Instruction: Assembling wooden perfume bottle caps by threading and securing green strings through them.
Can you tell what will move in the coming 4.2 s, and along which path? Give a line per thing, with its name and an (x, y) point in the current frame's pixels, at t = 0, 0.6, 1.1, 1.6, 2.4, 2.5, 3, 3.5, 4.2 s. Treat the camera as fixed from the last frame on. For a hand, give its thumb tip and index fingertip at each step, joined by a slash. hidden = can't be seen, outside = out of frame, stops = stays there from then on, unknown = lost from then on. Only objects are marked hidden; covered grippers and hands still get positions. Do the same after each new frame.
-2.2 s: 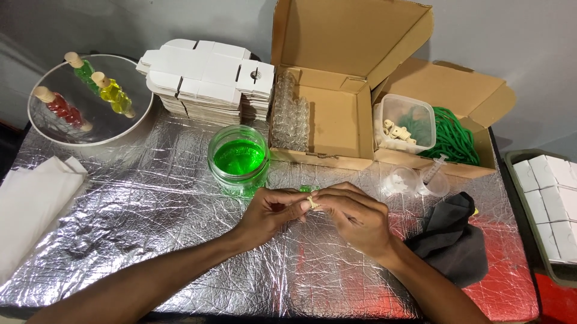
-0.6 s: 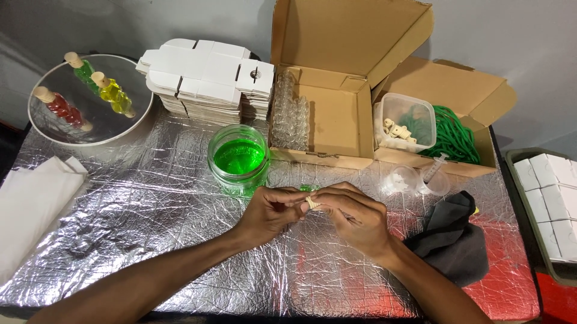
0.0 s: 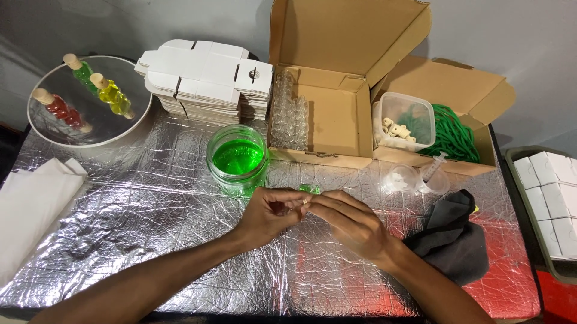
right hand: (321, 207)/(309, 211) (322, 207)/(308, 210) (321, 205)/(309, 209) (321, 205)/(314, 203) (319, 204)/(314, 201) (320, 205)/(315, 202) (322, 203)/(317, 202) (316, 209)/(312, 197) (315, 211)/(306, 196)

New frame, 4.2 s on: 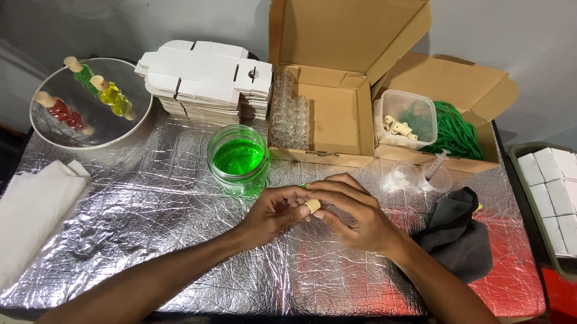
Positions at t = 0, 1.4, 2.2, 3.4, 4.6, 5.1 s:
wooden bottle cap: (313, 206) (319, 193) (359, 162) (316, 220) (310, 212) (313, 215)
green string: hidden hidden hidden hidden (482, 106) (539, 54)
left hand: (308, 212)/(316, 205) (303, 207)/(320, 191) (311, 305)/(342, 306) (313, 229)/(316, 216) (309, 223)/(315, 203) (314, 224)/(326, 209)
right hand: (316, 211)/(307, 196) (329, 196)/(320, 188) (359, 170)/(360, 156) (315, 232)/(321, 223) (519, 107)/(501, 105) outside

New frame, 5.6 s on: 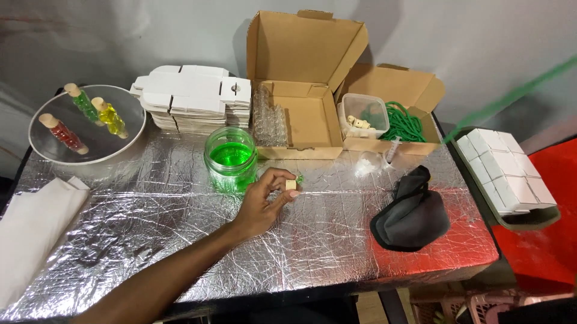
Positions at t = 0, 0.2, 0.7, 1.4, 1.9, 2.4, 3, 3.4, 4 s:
wooden bottle cap: (291, 184) (293, 184) (283, 169) (292, 180) (292, 185) stops
green string: (509, 97) (473, 119) (342, 204) (320, 165) (320, 167) (323, 171) (314, 183) (312, 186) (304, 186)
left hand: (296, 193)/(297, 178) (296, 191)/(300, 178) (285, 174)/(287, 156) (293, 176)/(294, 177) (293, 181)/(292, 186) stops
right hand: (567, 4)/(541, 6) (520, 45)/(500, 39) (310, 160)/(305, 153) (320, 182)/(311, 183) (317, 189)/(306, 185) (309, 193)/(300, 185) (304, 190)/(303, 180) (303, 191)/(301, 181) (304, 190)/(301, 184)

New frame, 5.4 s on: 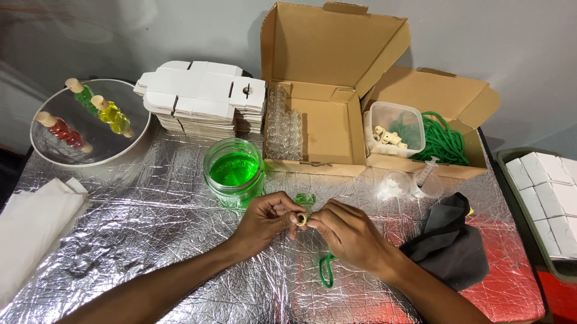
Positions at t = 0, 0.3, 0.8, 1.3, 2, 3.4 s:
green string: (325, 268) (318, 259) (322, 254) (321, 253) (318, 255) (319, 251)
left hand: (299, 217)/(303, 214) (301, 219)/(304, 213) (309, 227)/(310, 214) (305, 226)/(305, 218) (294, 222)/(302, 215) (305, 222)/(301, 202)
right hand: (312, 224)/(314, 223) (313, 224)/(308, 220) (310, 225)/(307, 209) (311, 233)/(303, 218) (306, 241)/(304, 223) (314, 222)/(310, 216)

